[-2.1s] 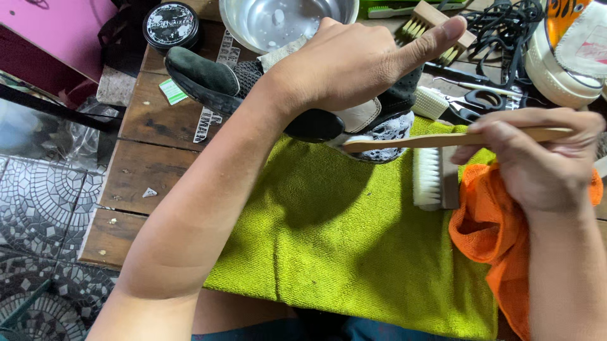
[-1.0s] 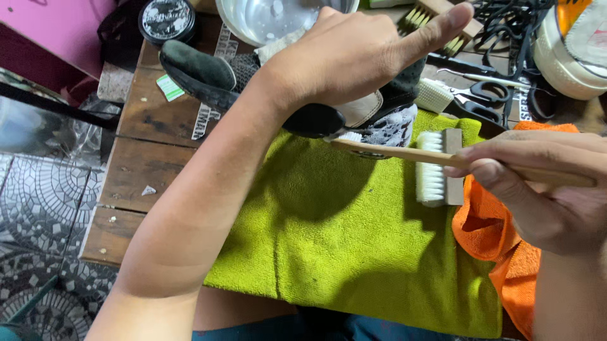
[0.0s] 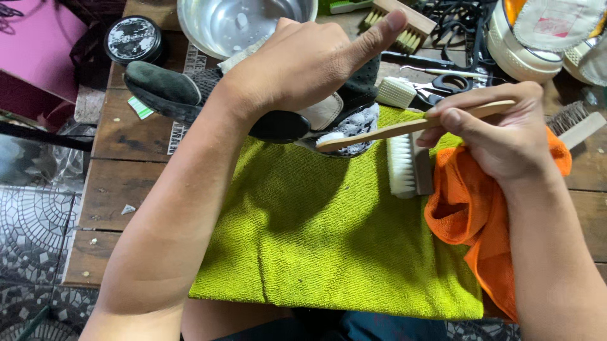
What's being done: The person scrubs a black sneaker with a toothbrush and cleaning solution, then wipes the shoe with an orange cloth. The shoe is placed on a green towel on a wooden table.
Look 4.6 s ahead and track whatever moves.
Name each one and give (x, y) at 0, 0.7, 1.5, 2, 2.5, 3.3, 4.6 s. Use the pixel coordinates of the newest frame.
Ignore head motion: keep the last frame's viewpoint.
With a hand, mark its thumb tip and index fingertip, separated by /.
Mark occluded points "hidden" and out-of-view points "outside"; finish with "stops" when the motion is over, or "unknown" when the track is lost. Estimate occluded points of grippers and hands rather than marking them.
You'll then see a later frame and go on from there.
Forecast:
wooden toothbrush: (415, 125) (426, 115) (446, 104) (425, 116) (414, 122) (424, 121) (423, 118)
left hand: (398, 28)/(333, 93) (396, 32)/(319, 79) (372, 50)/(411, 15) (395, 35)/(326, 84) (398, 31)/(324, 93) (395, 31)/(333, 97) (393, 32)/(328, 93)
right hand: (443, 117)/(430, 111) (460, 107)/(448, 101) (482, 91)/(468, 89) (455, 109)/(446, 101) (443, 115)/(431, 105) (454, 112)/(443, 106) (458, 109)/(444, 103)

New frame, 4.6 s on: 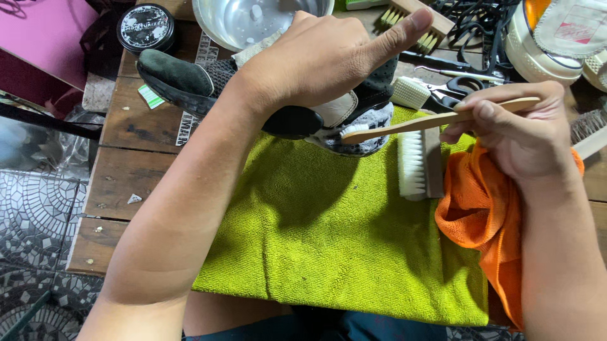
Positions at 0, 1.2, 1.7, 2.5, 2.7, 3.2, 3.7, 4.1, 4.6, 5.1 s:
wooden toothbrush: (438, 119) (457, 124) (442, 115) (445, 105) (432, 112) (451, 103) (433, 114) (444, 108) (425, 131) (422, 136)
left hand: (419, 28)/(343, 89) (413, 71)/(336, 81) (406, 76)/(337, 83) (407, 68)/(347, 93) (408, 69)/(347, 94) (408, 70)/(345, 92) (410, 69)/(347, 94) (404, 69)/(346, 96) (403, 67)/(349, 94) (409, 72)/(337, 87)
right hand: (476, 112)/(461, 105) (464, 126)/(465, 118) (447, 108)/(445, 120) (457, 91)/(443, 113) (439, 100)/(429, 119) (458, 94)/(446, 112) (442, 102)/(430, 123) (449, 99)/(441, 123) (431, 117)/(421, 138) (425, 131)/(424, 140)

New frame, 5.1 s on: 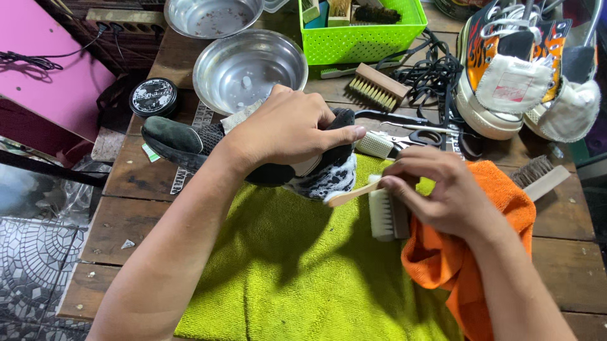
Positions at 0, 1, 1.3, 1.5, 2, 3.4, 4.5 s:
wooden toothbrush: (381, 184) (405, 161) (399, 160) (396, 162) (398, 161) (383, 172) (374, 171)
left hand: (364, 132)/(307, 145) (362, 133)/(308, 148) (368, 130)/(309, 143) (328, 128)/(319, 131) (339, 128)/(316, 132) (339, 124)/(319, 129) (336, 122)/(316, 128)
right hand: (383, 180)/(385, 187) (406, 156)/(407, 164) (400, 156)/(401, 162) (394, 160)/(391, 161) (398, 157)/(395, 162) (375, 169)/(379, 159) (366, 168)/(373, 166)

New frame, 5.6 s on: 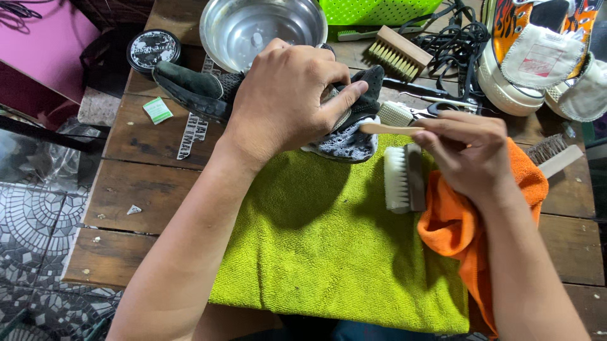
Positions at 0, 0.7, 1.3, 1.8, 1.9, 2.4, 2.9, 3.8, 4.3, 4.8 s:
wooden toothbrush: (419, 131) (426, 131) (395, 143) (411, 140) (430, 134) (415, 138) (396, 144) (421, 131) (406, 142) (412, 141)
right hand: (413, 132)/(415, 125) (421, 129)/(421, 127) (388, 145)/(389, 136) (406, 140)/(405, 136) (425, 134)/(425, 131) (407, 139)/(407, 136) (392, 146)/(392, 138) (417, 132)/(419, 130) (403, 140)/(402, 136) (410, 139)/(406, 140)

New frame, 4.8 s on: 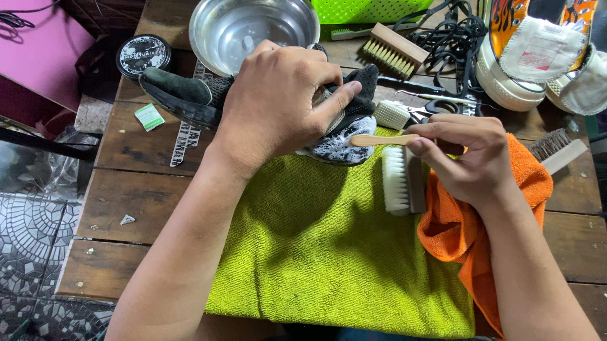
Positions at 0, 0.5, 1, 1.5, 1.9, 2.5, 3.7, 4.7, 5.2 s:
wooden toothbrush: (412, 140) (416, 145) (406, 147) (420, 131) (433, 125) (418, 130) (385, 149) (394, 147) (397, 146)
right hand: (409, 138)/(406, 139) (412, 141)/(407, 145) (403, 146)/(404, 146) (416, 129)/(417, 131) (427, 123)/(433, 131) (414, 128)/(420, 134) (370, 148)/(388, 147) (381, 149)/(403, 148) (389, 147)/(407, 148)

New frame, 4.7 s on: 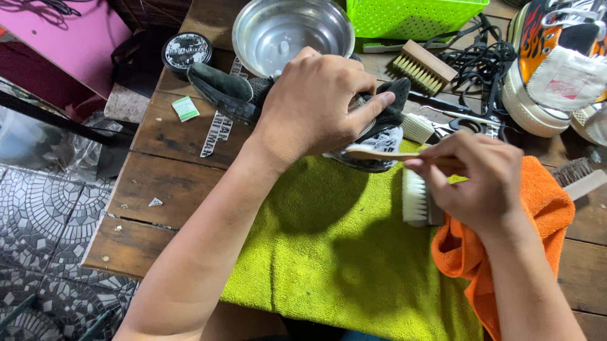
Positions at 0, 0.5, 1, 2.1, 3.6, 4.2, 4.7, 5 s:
wooden toothbrush: (417, 158) (421, 157) (460, 146) (375, 244) (351, 42) (375, 56) (412, 73) (519, 97)
left hand: (392, 98)/(366, 99) (391, 98)/(364, 105) (395, 100)/(373, 103) (387, 112)/(365, 111) (383, 114)/(358, 120) (385, 114)/(353, 124) stops
right hand: (405, 159)/(426, 159) (412, 158)/(430, 160) (455, 146)/(472, 145) (378, 246)/(374, 246) (354, 46)/(366, 48) (386, 61)/(395, 61) (419, 84)/(428, 76) (530, 95)/(538, 115)

